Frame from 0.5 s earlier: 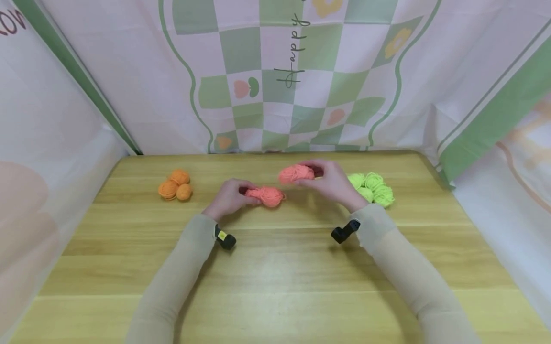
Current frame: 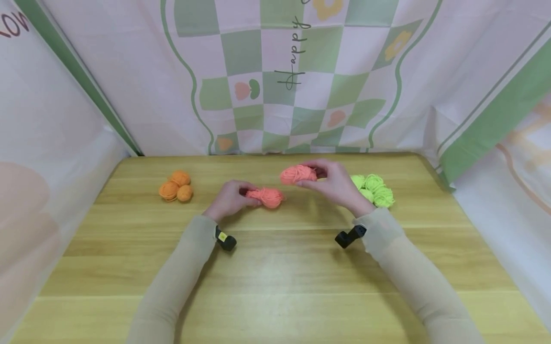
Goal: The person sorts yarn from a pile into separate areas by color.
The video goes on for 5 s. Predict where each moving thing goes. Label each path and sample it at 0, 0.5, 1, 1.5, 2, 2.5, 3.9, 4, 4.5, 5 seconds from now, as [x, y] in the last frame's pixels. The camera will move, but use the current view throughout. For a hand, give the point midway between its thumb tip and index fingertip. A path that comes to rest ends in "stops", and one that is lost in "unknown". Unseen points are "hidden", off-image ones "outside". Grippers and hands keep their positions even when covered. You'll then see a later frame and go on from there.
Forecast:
coral pink yarn bundle with a narrow end: [266, 198] [266, 197] [266, 197] [266, 198] [266, 197] [266, 197] [270, 198] [271, 199] [275, 205] [285, 219]
oblong coral pink yarn bundle: [298, 176] [301, 178] [300, 183] [298, 192] [294, 201] [291, 220] [289, 243] [289, 243] [289, 243] [293, 243]
right hand: [310, 174] [313, 177] [313, 182] [311, 190] [309, 201] [304, 219] [302, 243] [302, 243] [303, 240] [311, 237]

